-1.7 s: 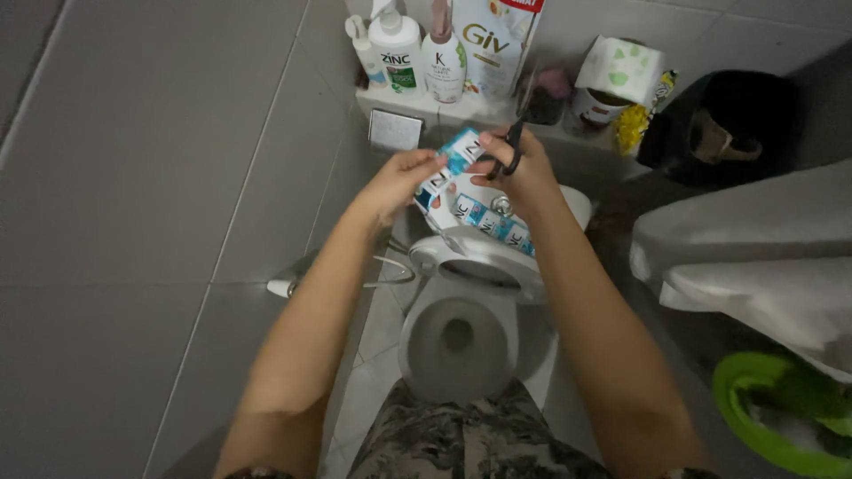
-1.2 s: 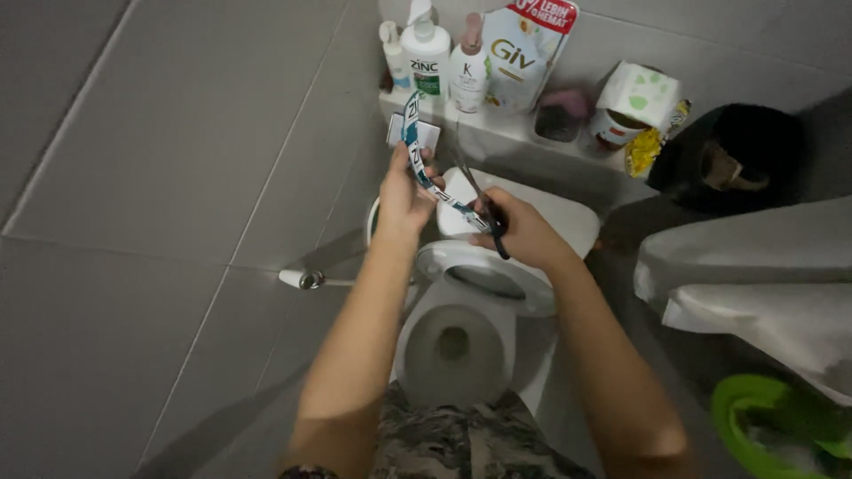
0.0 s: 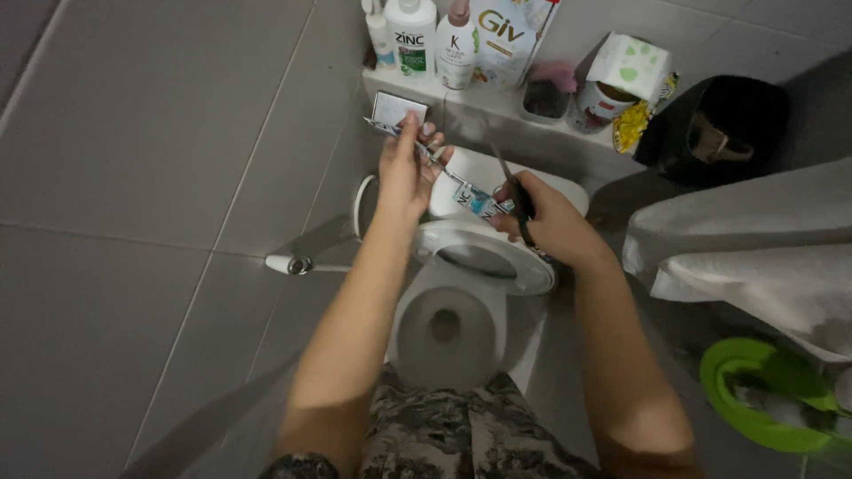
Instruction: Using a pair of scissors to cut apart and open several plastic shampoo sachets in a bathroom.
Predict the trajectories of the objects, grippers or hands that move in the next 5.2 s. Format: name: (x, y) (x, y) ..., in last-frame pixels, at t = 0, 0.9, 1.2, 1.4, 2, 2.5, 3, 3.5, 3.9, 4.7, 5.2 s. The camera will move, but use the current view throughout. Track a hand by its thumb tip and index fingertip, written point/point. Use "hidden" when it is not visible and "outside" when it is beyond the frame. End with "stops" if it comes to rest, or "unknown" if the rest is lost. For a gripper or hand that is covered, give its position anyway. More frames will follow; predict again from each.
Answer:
black-handled scissors: (513, 185) (576, 140) (618, 102) (627, 100) (631, 115) (545, 214) (513, 207) (536, 180) (571, 150) (602, 52) (589, 54)
long blue shampoo sachet strip: (438, 164) (435, 144) (424, 122) (415, 119) (421, 126) (418, 129) (409, 112) (401, 115) (385, 127) (356, 139) (357, 140)
shorter blue shampoo sachet strip: (508, 216) (508, 216) (508, 216) (508, 216) (508, 216) (508, 216) (501, 191) (519, 182) (550, 171) (574, 92) (569, 70)
left hand: (413, 118)/(415, 123) (357, 108)/(359, 113) (321, 97)/(331, 96) (309, 94)/(320, 95) (316, 99)/(329, 96) (367, 100)/(384, 100) (371, 81)/(380, 83) (369, 83)/(373, 86) (344, 87)/(349, 91) (310, 104)/(318, 104) (310, 103)/(324, 105)
right hand: (491, 225)/(500, 199) (534, 172)/(547, 156) (552, 147)/(572, 129) (558, 139)/(576, 123) (562, 148)/(582, 140) (550, 229)/(548, 214) (532, 232)/(526, 203) (532, 204)/(533, 188) (550, 162)/(552, 160) (592, 90)/(571, 96) (584, 85)/(555, 70)

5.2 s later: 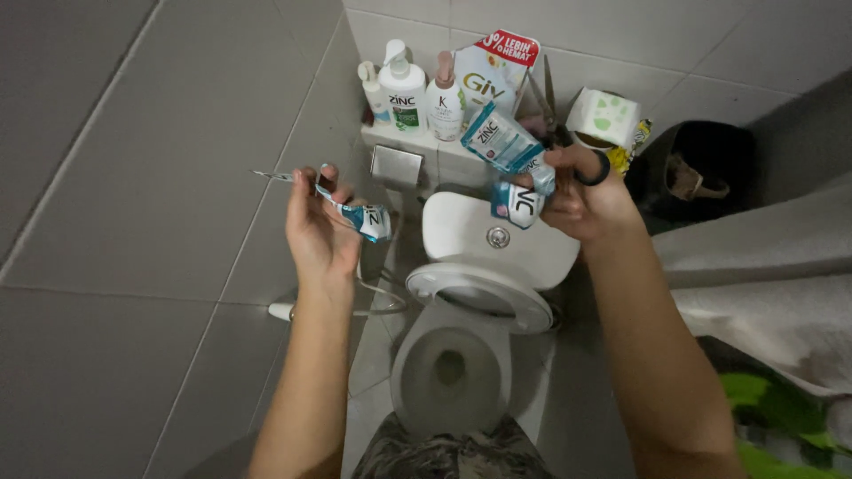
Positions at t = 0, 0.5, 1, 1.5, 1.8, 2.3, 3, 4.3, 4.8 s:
black-handled scissors: (554, 125) (529, 190) (490, 237) (512, 215) (510, 193) (531, 166) (528, 171) (477, 165) (491, 156)
long blue shampoo sachet strip: (341, 208) (398, 208) (426, 202) (429, 195) (432, 192) (414, 198) (404, 210) (314, 226) (389, 290)
shorter blue shampoo sachet strip: (518, 168) (528, 236) (519, 246) (510, 257) stops
left hand: (296, 176)/(309, 178) (344, 177)/(377, 178) (402, 186)/(418, 171) (416, 188)/(417, 169) (406, 185)/(416, 163) (346, 190)/(360, 158) (321, 197)/(340, 154) (182, 225)/(181, 186) (338, 208)/(367, 194)
right hand: (551, 153)/(524, 139) (520, 210)/(528, 195) (506, 260)/(501, 240) (493, 232)/(504, 218) (489, 229)/(486, 208) (495, 222)/(510, 190) (497, 237)/(507, 195) (454, 230)/(453, 189) (443, 227)/(448, 187)

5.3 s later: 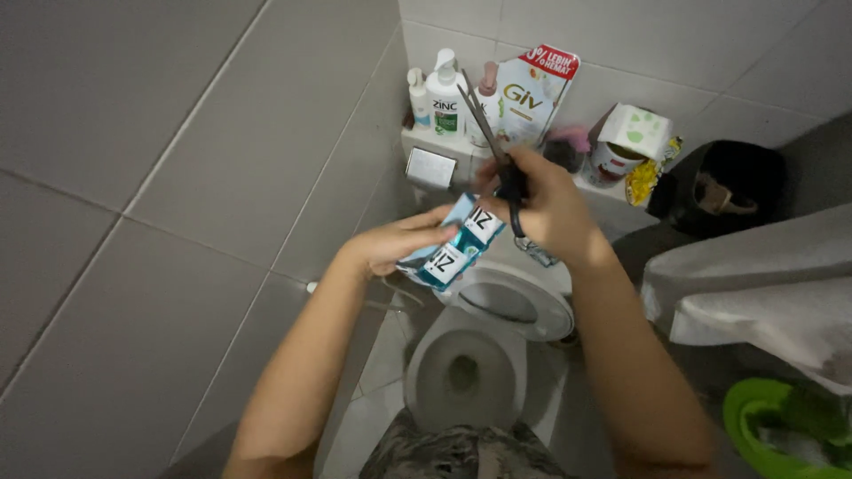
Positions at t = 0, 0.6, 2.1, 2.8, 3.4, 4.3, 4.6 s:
black-handled scissors: (499, 156) (565, 144) (565, 186) (518, 281) (497, 272) (491, 273) (488, 274)
long blue shampoo sachet strip: (445, 258) (451, 236) (452, 245) (447, 237) (441, 243) (447, 258) (446, 255)
left hand: (454, 230)/(472, 212) (425, 192)/(452, 191) (455, 217)/(477, 215) (443, 212)/(463, 206) (445, 221)/(464, 194) (450, 237)/(475, 221) (449, 240)/(475, 223)
right hand: (482, 206)/(485, 173) (528, 186)/(540, 157) (530, 219)/(533, 190) (522, 327)/(486, 296) (498, 314)/(470, 294) (493, 319)/(467, 301) (489, 321)/(469, 304)

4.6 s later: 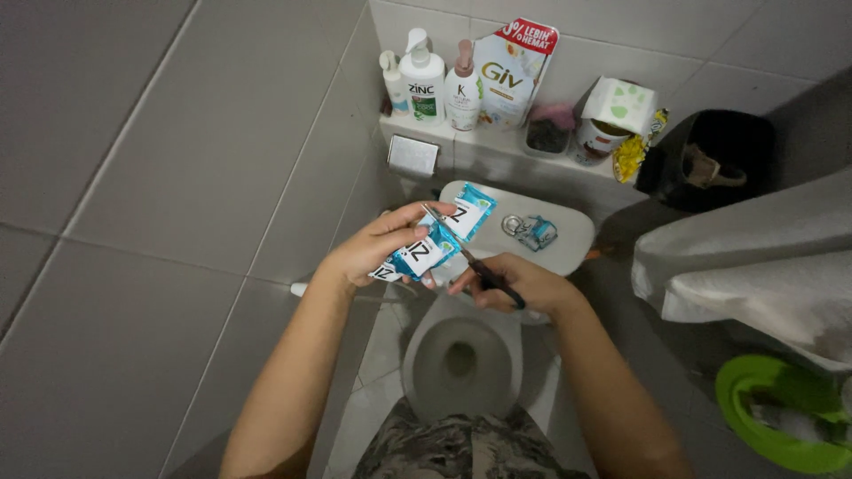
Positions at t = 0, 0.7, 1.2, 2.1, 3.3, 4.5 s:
black-handled scissors: (473, 262) (497, 181) (514, 191) (461, 169) (477, 237) (465, 217)
long blue shampoo sachet strip: (425, 247) (426, 254) (375, 238) (410, 225) (408, 153) (425, 187)
single blue shampoo sachet: (470, 212) (460, 219) (491, 208) hidden (479, 204) (479, 204)
left hand: (426, 232)/(454, 212) (429, 242)/(449, 221) (375, 219)/(382, 200) (409, 194)/(412, 173) (401, 155)/(414, 138) (435, 183)/(446, 168)
right hand: (475, 311)/(455, 294) (479, 215)/(479, 192) (499, 195)/(499, 191) (441, 205)/(438, 183) (478, 286)/(449, 251) (455, 270)/(440, 250)

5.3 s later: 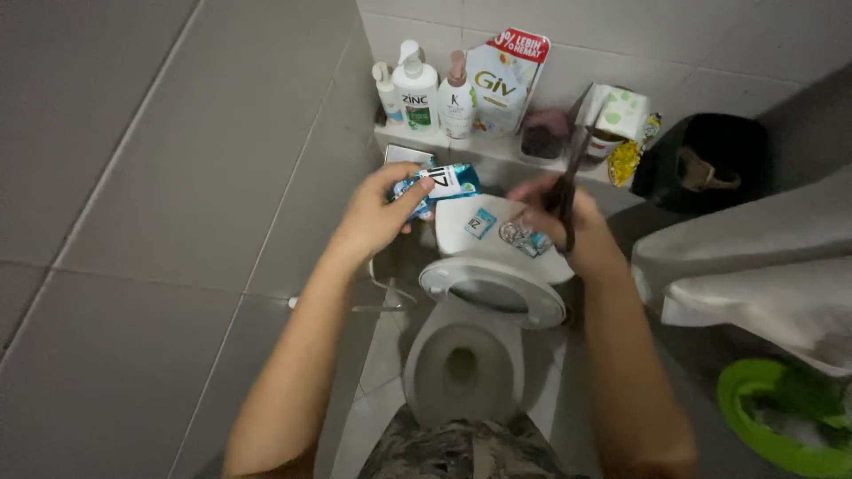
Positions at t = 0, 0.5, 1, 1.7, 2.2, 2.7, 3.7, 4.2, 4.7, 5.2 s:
black-handled scissors: (568, 178) (499, 173) (512, 208) (488, 208) (489, 199) (479, 178) (531, 158) (515, 157) (504, 199) (502, 188)
long blue shampoo sachet strip: (415, 194) (437, 217) (407, 221) (400, 228) (410, 224) (430, 230) (410, 238) (410, 213) (421, 209) (435, 215)
single blue shampoo sachet: (454, 180) (471, 211) (490, 220) (481, 220) (481, 233) stops
left hand: (429, 182)/(432, 182) (457, 216)/(454, 207) (420, 226)/(412, 202) (405, 241)/(385, 203) (403, 252)/(396, 193) (407, 222)/(410, 181) (387, 258)/(417, 228) (389, 246)/(410, 211) (408, 248)/(417, 188) (425, 242)/(438, 196)
right hand: (521, 221)/(517, 216) (486, 210)/(493, 192) (511, 220)/(508, 215) (502, 218)/(496, 203) (499, 216)/(491, 193) (456, 215)/(459, 199) (476, 192)/(494, 181) (479, 191)/(490, 180) (448, 214)/(466, 195) (452, 217)/(466, 197)

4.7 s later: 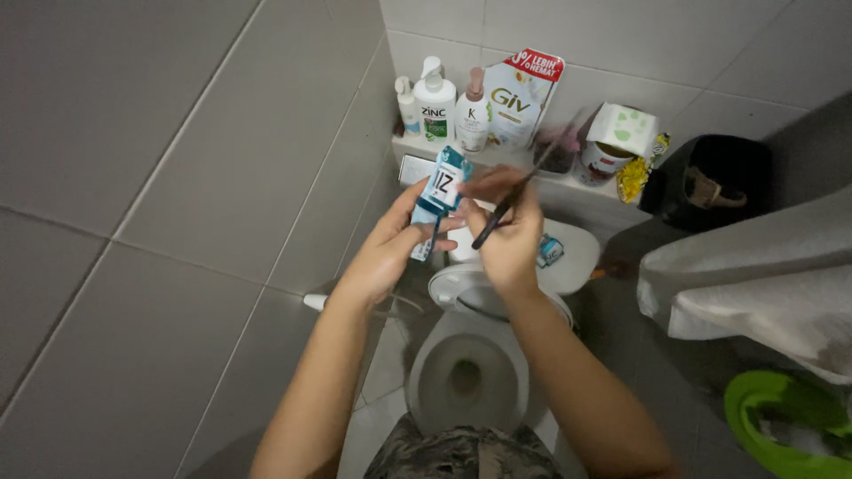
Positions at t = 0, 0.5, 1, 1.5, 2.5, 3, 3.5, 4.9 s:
black-handled scissors: (518, 190) (515, 182) (511, 178) (502, 183) (488, 265) (477, 254) (479, 253) (487, 234)
long blue shampoo sachet strip: (439, 197) (452, 204) (445, 212) (429, 210) (433, 196) (437, 212) (444, 212) (448, 220)
left hand: (425, 233)/(436, 179) (442, 227)/(455, 186) (431, 224)/(444, 186) (436, 211)/(433, 180) (463, 158)/(475, 153) (472, 178)/(467, 174) (475, 177)/(476, 186) (465, 226)/(477, 213)
right hand: (464, 203)/(482, 186) (467, 208)/(481, 190) (465, 209)/(478, 194) (454, 214)/(468, 202) (496, 312)/(482, 299) (482, 302)/(461, 273) (479, 301)/(456, 267) (511, 284)/(453, 260)

